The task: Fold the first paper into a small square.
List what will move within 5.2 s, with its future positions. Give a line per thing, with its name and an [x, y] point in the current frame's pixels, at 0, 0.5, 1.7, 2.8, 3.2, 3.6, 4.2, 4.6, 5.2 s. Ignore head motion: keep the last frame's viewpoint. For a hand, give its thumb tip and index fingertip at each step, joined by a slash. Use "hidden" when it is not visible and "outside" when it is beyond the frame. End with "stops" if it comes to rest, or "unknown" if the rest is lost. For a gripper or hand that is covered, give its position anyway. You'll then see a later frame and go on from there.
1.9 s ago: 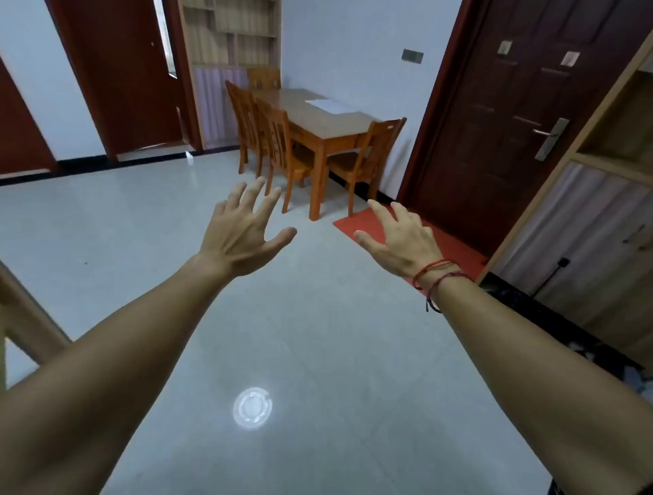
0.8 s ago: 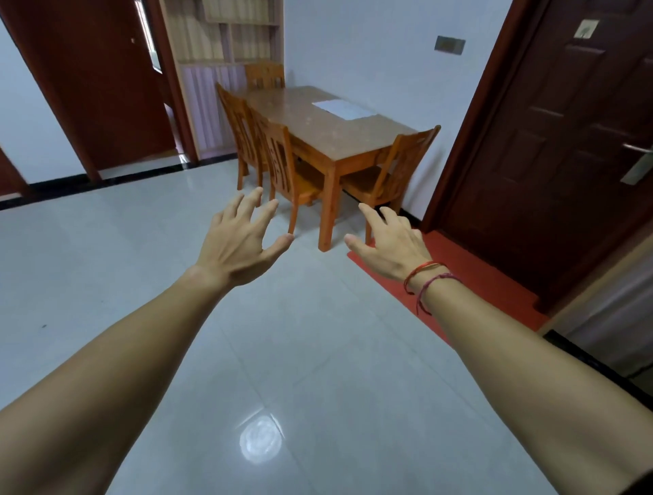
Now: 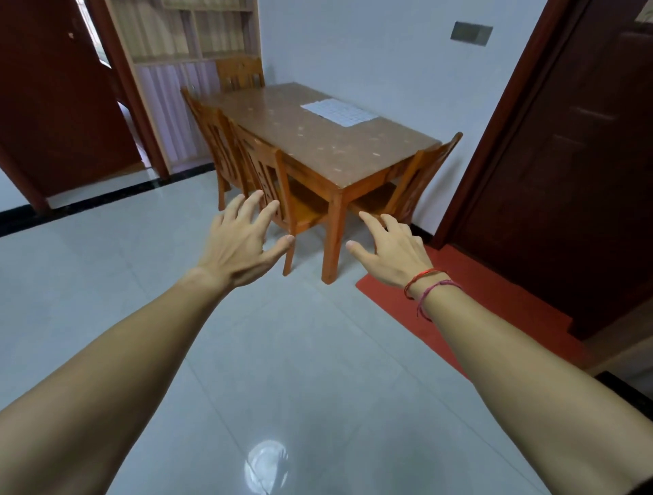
left hand: [291, 235]/[273, 202] [293, 153]/[279, 137] [293, 98]/[290, 92] [317, 78]/[315, 76] [324, 87]/[322, 83] [334, 103]/[333, 104] [347, 119]/[346, 115] [344, 121]/[343, 125] [331, 116]/[334, 117]
right hand: [351, 239]/[364, 211] [336, 163]/[345, 148] [318, 108]/[327, 102] [336, 85]/[345, 85] [340, 91]/[348, 88] [343, 109]/[349, 106] [347, 122]/[352, 118] [349, 124]/[355, 121] [352, 125]/[357, 114]

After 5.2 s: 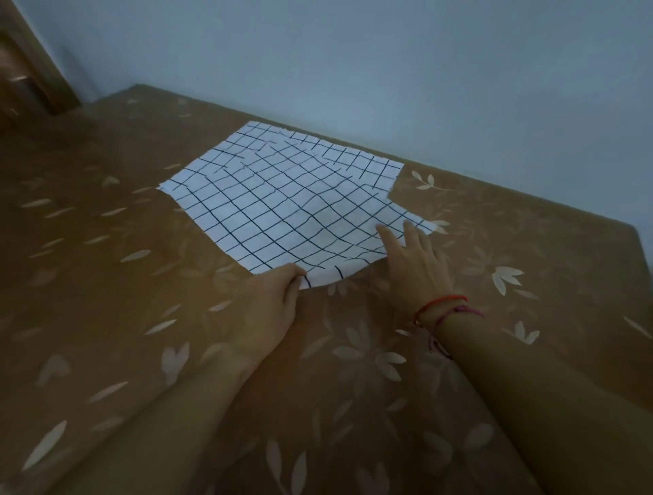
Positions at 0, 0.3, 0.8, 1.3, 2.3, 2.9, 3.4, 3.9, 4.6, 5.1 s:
white grid-patterned paper: [294, 212] [284, 240] [259, 308] [262, 451] outside outside [315, 493] outside outside outside
left hand: [295, 276]/[307, 275] [242, 318]/[256, 312] [114, 450]/[139, 433] outside outside outside outside/[144, 491] outside outside outside
right hand: [378, 272]/[382, 223] [416, 289]/[403, 275] [436, 382]/[432, 367] outside outside outside [442, 474]/[457, 472] outside outside outside

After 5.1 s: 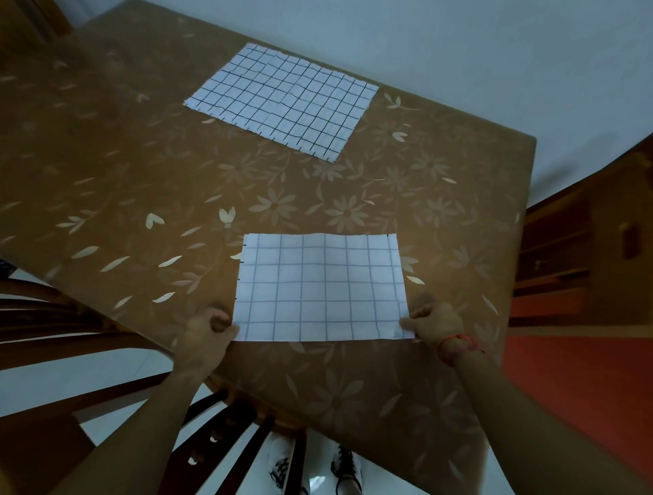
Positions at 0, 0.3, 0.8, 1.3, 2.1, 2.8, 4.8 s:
white grid-patterned paper: [321, 287] [322, 287] [323, 287] [321, 288] [322, 288] [322, 288] [346, 316]
left hand: [240, 325]/[231, 321] [238, 325]/[231, 323] [282, 327]/[275, 306] [283, 331]/[273, 306] [282, 335]/[269, 303] [275, 328]/[268, 299] [319, 376]/[360, 351]
right hand: [398, 320]/[406, 324] [400, 318]/[408, 322] [404, 319]/[410, 323] [368, 308]/[380, 287] [342, 371]/[365, 335] [400, 338]/[414, 321] [432, 345]/[429, 323]

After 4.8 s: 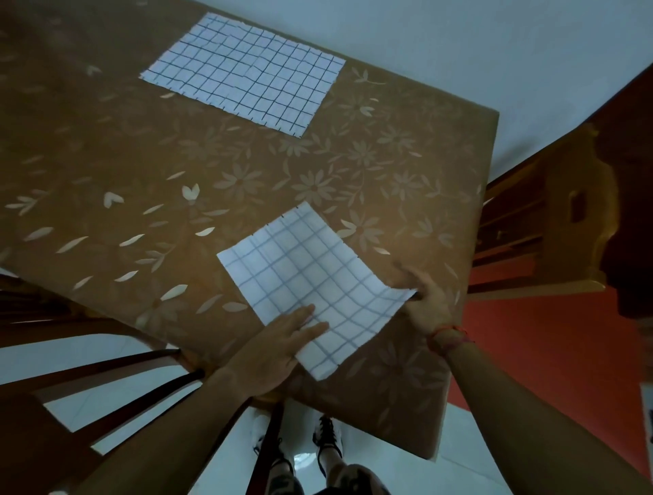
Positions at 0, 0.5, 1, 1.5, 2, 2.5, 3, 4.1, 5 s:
white grid-patterned paper: [311, 286] [291, 280] [281, 290] [281, 270] [284, 271] [284, 273] stops
left hand: [287, 344]/[325, 318] [252, 343]/[271, 314] [233, 337]/[249, 320] [224, 281]/[227, 294] [228, 299]/[218, 279] [232, 306]/[220, 286] [229, 307]/[220, 293] [235, 307]/[230, 281] [237, 308]/[231, 280]
right hand: [393, 308]/[392, 289] [406, 317]/[388, 315] [365, 325]/[367, 338] [330, 279]/[332, 281] [330, 283]/[335, 284] [327, 284]/[337, 273] [331, 284]/[340, 272] [235, 345]/[254, 307] [320, 325]/[338, 296]

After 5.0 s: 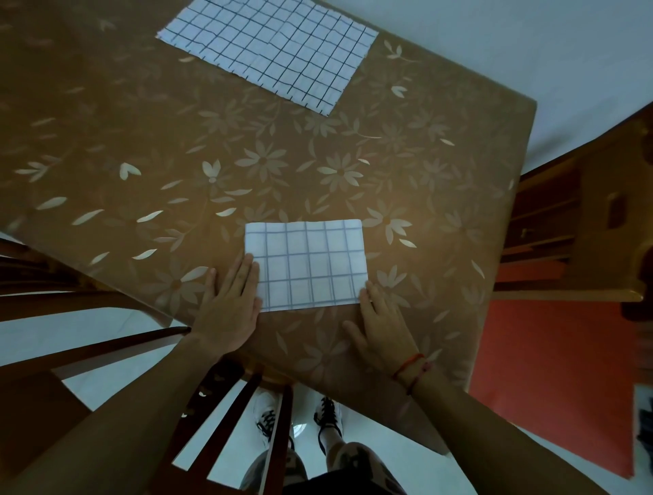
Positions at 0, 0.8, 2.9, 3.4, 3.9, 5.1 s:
white grid-patterned paper: [306, 264] [305, 263] [323, 303] [324, 293] [323, 283] [323, 280]
left hand: [259, 294]/[253, 265] [291, 307]/[298, 295] [285, 338]/[290, 322] [284, 321]/[282, 326] [279, 290]/[276, 296] [288, 292]/[283, 261]
right hand: [346, 319]/[362, 288] [364, 271]/[363, 281] [394, 327]/[393, 321] [366, 313]/[366, 307] [359, 282]/[363, 292] [362, 263]/[369, 265]

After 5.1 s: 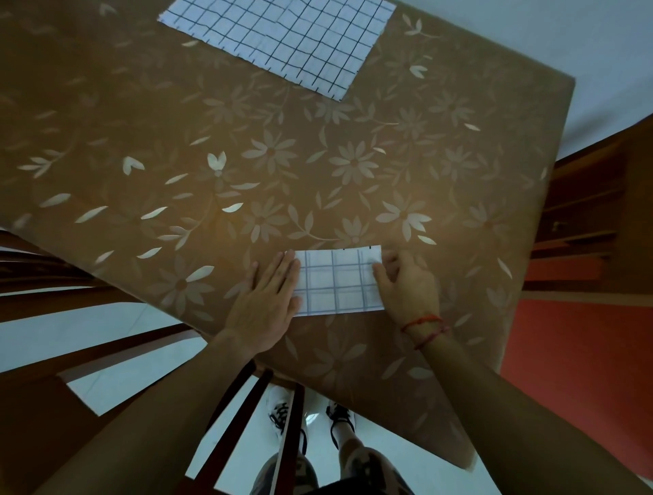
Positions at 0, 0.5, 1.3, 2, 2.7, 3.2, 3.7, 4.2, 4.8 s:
white grid-patterned paper: [335, 281] [338, 280] [334, 281] [330, 282] [334, 282] [335, 282] [347, 281] [342, 296] [339, 291]
left hand: [297, 294]/[292, 259] [300, 297]/[292, 259] [300, 294]/[292, 258] [300, 295]/[291, 260] [303, 295]/[294, 257] [302, 291]/[295, 252] [323, 325]/[321, 292] [313, 331]/[316, 316] [311, 309]/[307, 310]
right hand: [377, 263]/[385, 264] [294, 335]/[310, 295] [350, 316]/[370, 278] [352, 283]/[365, 248] [346, 257]/[355, 255] [356, 258]/[354, 257] [372, 288]/[377, 273] [363, 327]/[367, 304] [366, 310]/[366, 308]

